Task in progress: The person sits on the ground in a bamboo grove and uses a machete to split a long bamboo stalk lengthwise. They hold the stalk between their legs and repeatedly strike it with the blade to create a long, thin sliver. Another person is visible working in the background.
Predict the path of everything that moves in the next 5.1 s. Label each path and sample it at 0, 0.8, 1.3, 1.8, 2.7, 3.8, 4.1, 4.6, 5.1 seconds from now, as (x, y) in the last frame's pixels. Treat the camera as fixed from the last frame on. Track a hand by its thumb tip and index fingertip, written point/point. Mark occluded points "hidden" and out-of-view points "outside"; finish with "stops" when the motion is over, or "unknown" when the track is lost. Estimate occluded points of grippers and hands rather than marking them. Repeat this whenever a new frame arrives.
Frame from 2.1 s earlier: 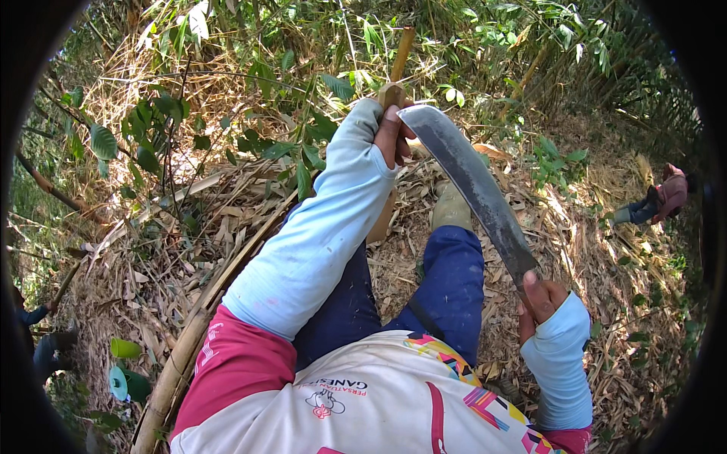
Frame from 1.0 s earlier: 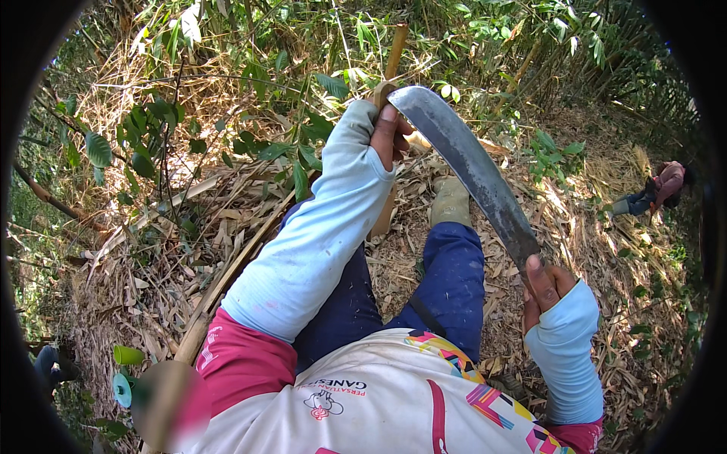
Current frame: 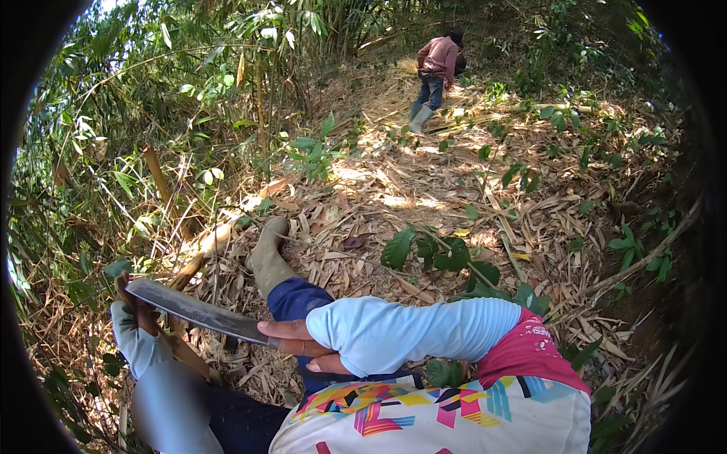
steel machete: (210, 317) (275, 271) (286, 306) stops
flat tan bamboo piece: (173, 343) (170, 315) (195, 321) (192, 330) (190, 328) (200, 317) (213, 336) (214, 335) (232, 310)
left hand: (133, 286)/(118, 272) (145, 256)/(142, 243) (157, 269)/(161, 272) (148, 272)/(163, 280) (154, 272)/(155, 270) (173, 282)/(169, 284) (174, 285)/(171, 289) (165, 279)/(160, 283) (164, 279)/(164, 283)
right hand: (300, 362)/(269, 324) (321, 332)/(304, 284) (309, 351)/(305, 323) (309, 347)/(306, 316) stops

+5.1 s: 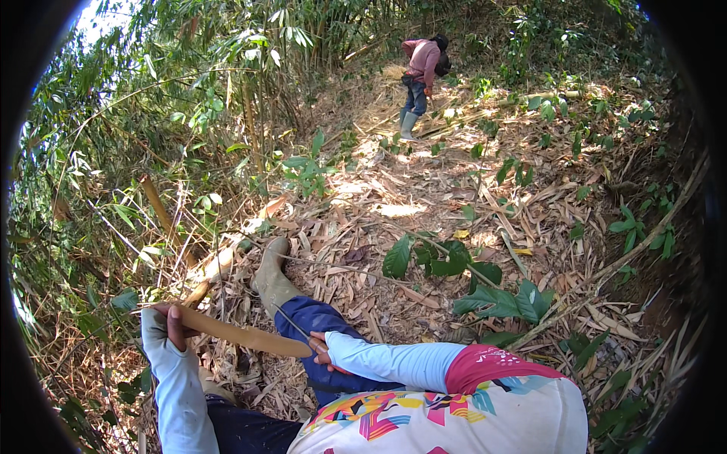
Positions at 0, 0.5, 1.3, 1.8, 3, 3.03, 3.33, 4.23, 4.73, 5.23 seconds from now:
flat tan bamboo piece: (239, 334) (265, 332) (280, 331) (288, 332) (279, 336) (279, 336) (276, 336) (286, 335) (293, 337) (298, 334)
left hand: (171, 309)/(171, 312) (201, 307)/(202, 312) (262, 324)/(250, 315) (300, 342)/(291, 331) (246, 324)/(238, 320) (243, 324)/(235, 320) (217, 320)/(211, 320) (258, 328)/(243, 319) (310, 352)/(306, 342) (318, 353)/(318, 341)
right hand: (316, 361)/(312, 333) (315, 352)/(312, 343) (320, 361)/(310, 337) (318, 358)/(309, 340) (316, 358)/(309, 344) (316, 358)/(309, 344) (316, 358)/(310, 344) (316, 358)/(308, 341) (316, 355)/(315, 350) (316, 356)/(311, 346)

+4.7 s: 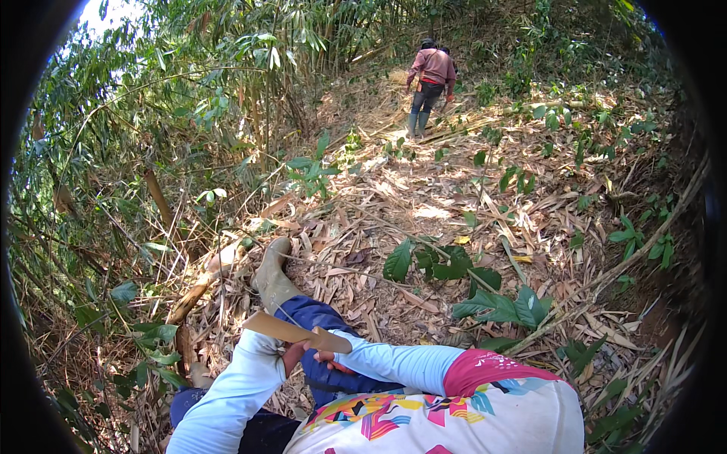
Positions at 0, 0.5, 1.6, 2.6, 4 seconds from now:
left hand: (313, 348)/(309, 338) (320, 351)/(321, 338) (311, 344)/(311, 330) (304, 348)/(301, 321) (262, 331)/(245, 303)
right hand: (316, 355)/(316, 350) (316, 356)/(312, 345) (317, 355)/(312, 343) (317, 356)/(310, 341) (315, 329)/(312, 350)

